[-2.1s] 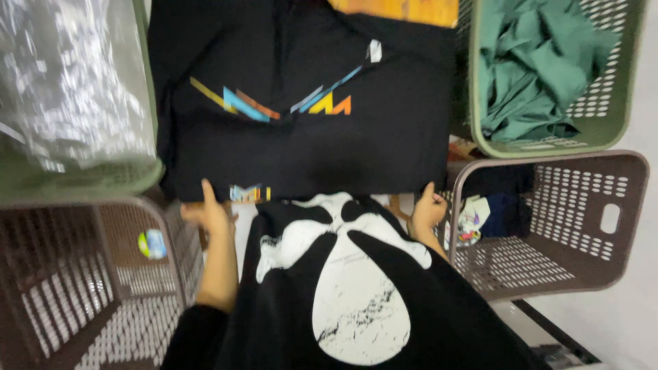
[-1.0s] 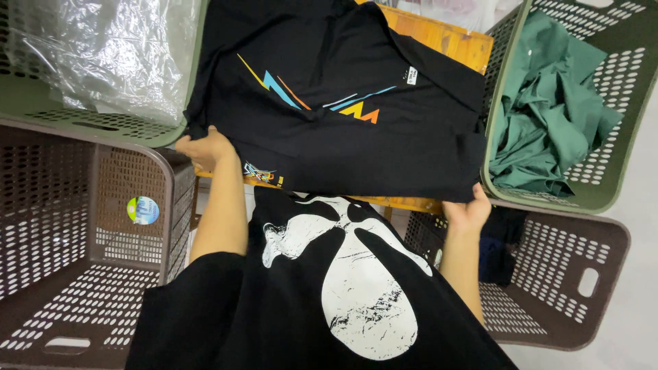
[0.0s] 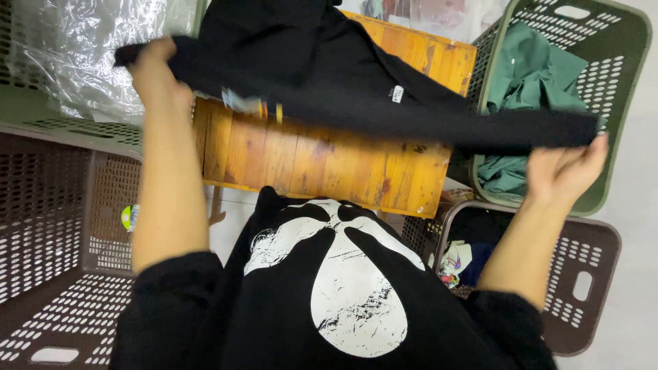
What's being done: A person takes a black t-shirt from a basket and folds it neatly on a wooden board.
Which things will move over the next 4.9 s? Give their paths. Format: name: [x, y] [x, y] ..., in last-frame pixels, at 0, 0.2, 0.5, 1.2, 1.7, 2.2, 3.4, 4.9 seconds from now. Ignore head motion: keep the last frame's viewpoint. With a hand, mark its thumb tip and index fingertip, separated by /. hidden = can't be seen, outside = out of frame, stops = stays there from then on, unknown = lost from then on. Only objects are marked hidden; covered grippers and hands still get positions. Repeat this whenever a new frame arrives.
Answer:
black t-shirt with colorful print: [324, 82] [446, 18] [488, 6] [310, 93] [304, 102] [325, 104] [328, 98] [324, 97]
right hand: [600, 132]/[592, 109] outside outside [446, 181]/[453, 186] [440, 194]/[449, 184] [440, 194]/[446, 194] [468, 221]/[489, 199] [471, 182]/[486, 189]

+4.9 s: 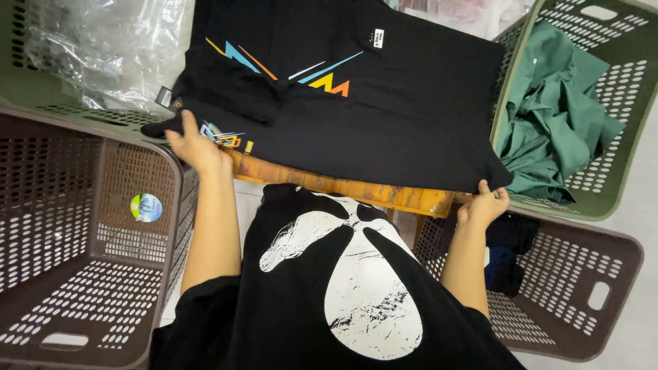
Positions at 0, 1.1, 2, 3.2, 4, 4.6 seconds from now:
black t-shirt with colorful print: [337, 87] [319, 94] [333, 95] [309, 99] [329, 95] [343, 97]
left hand: [189, 107]/[171, 114] [112, 129]/[84, 113] [140, 118]/[116, 108] [116, 142]/[113, 132] [289, 139]/[287, 113] [301, 102]/[290, 92]
right hand: [482, 180]/[497, 188] [457, 199]/[480, 198] [456, 192]/[479, 188] [391, 176]/[408, 161] [409, 165]/[425, 146] [436, 153]/[446, 139]

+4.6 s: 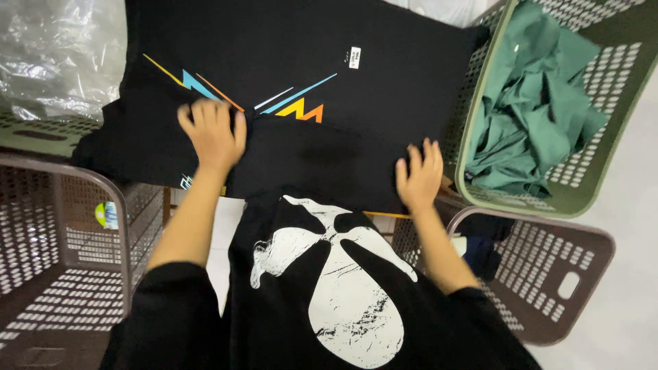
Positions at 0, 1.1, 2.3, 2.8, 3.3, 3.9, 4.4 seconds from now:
black t-shirt with colorful print: [293, 103] [303, 78] [272, 139] [275, 142] [266, 139] [275, 144] [283, 144]
left hand: [244, 113]/[230, 102] outside [82, 113]/[100, 104] [129, 168]/[147, 146] [104, 170]/[132, 153] [142, 132]/[129, 120] [157, 55]/[155, 56]
right hand: [400, 159]/[410, 144] [483, 53]/[481, 41] [472, 157]/[473, 158] [440, 186]/[448, 184] [437, 197]/[437, 180] [431, 189]/[438, 168] [423, 117]/[420, 114]

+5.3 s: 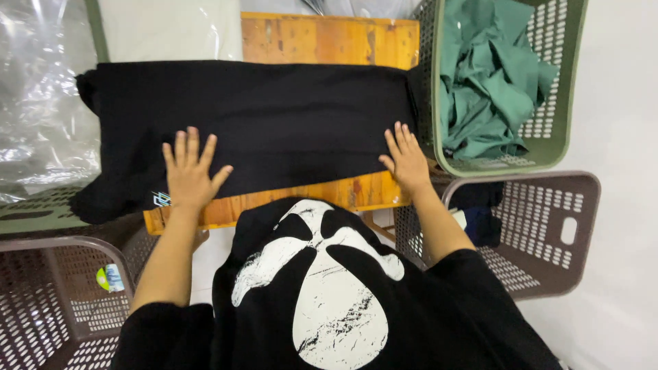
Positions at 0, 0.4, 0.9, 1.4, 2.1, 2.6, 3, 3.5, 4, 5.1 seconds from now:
black t-shirt with colorful print: [257, 128] [261, 135] [262, 154] [265, 153] [268, 150] [264, 148] [265, 148] [271, 146] [274, 148] [255, 167]
left hand: [228, 167]/[212, 136] [212, 176]/[202, 146] [220, 183]/[210, 154] [229, 179]/[213, 153] [234, 175]/[233, 151] [256, 162]/[259, 147] [267, 173]/[273, 161] [273, 177]/[277, 164] [293, 189]/[296, 163] [206, 149]/[188, 134]
right hand: [380, 156]/[384, 130] [386, 170]/[388, 146] [391, 147]/[411, 137] [412, 124]/[422, 113] [427, 132]/[427, 137] [411, 155]/[415, 162] [418, 160]/[425, 160] [420, 164]/[429, 161] [377, 161]/[386, 138] [371, 182]/[378, 158]

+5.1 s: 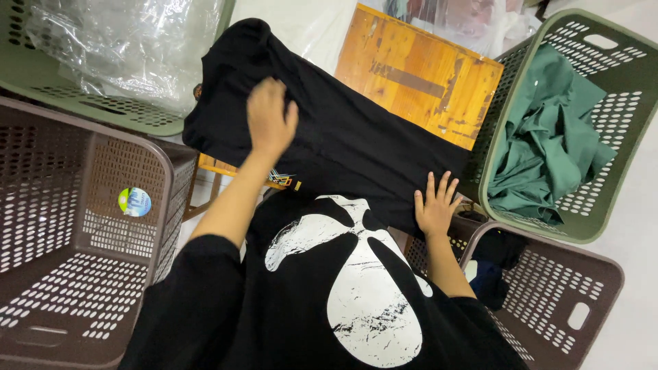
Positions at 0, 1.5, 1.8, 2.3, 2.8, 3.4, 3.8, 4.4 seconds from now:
left hand: [294, 104]/[285, 86] [210, 36]/[207, 28] [280, 88]/[279, 61] [267, 135]/[261, 110] [250, 157]/[230, 135] [245, 159]/[233, 142] [266, 135]/[251, 129] [247, 133]/[244, 142]
right hand: [417, 192]/[431, 173] [414, 188]/[430, 170] [411, 178]/[430, 161] [411, 183]/[434, 167] [416, 182]/[435, 162] [382, 184]/[396, 160] [377, 178]/[382, 167] [397, 197]/[393, 192]

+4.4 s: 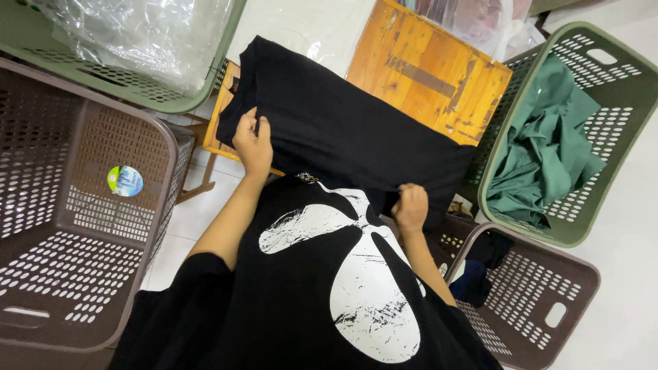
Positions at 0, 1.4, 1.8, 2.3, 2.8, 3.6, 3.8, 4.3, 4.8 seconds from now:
black t-shirt with colorful print: [339, 136] [343, 108] [342, 109] [356, 117] [364, 122] [352, 122] [358, 135] [356, 135] [411, 157]
left hand: [262, 118]/[259, 126] outside [300, 76]/[303, 57] [312, 133]/[310, 129] [309, 140]/[306, 134] [322, 133]/[327, 107] [298, 136]/[300, 107] [295, 135]/[296, 107] [358, 170]/[369, 144]
right hand: [404, 193]/[400, 188] [369, 159]/[377, 135] [409, 174]/[416, 165] [444, 178]/[446, 170] [472, 208]/[480, 196] [468, 197]/[461, 196] [480, 189]/[453, 193] [457, 190]/[462, 196] [583, 241]/[591, 233]

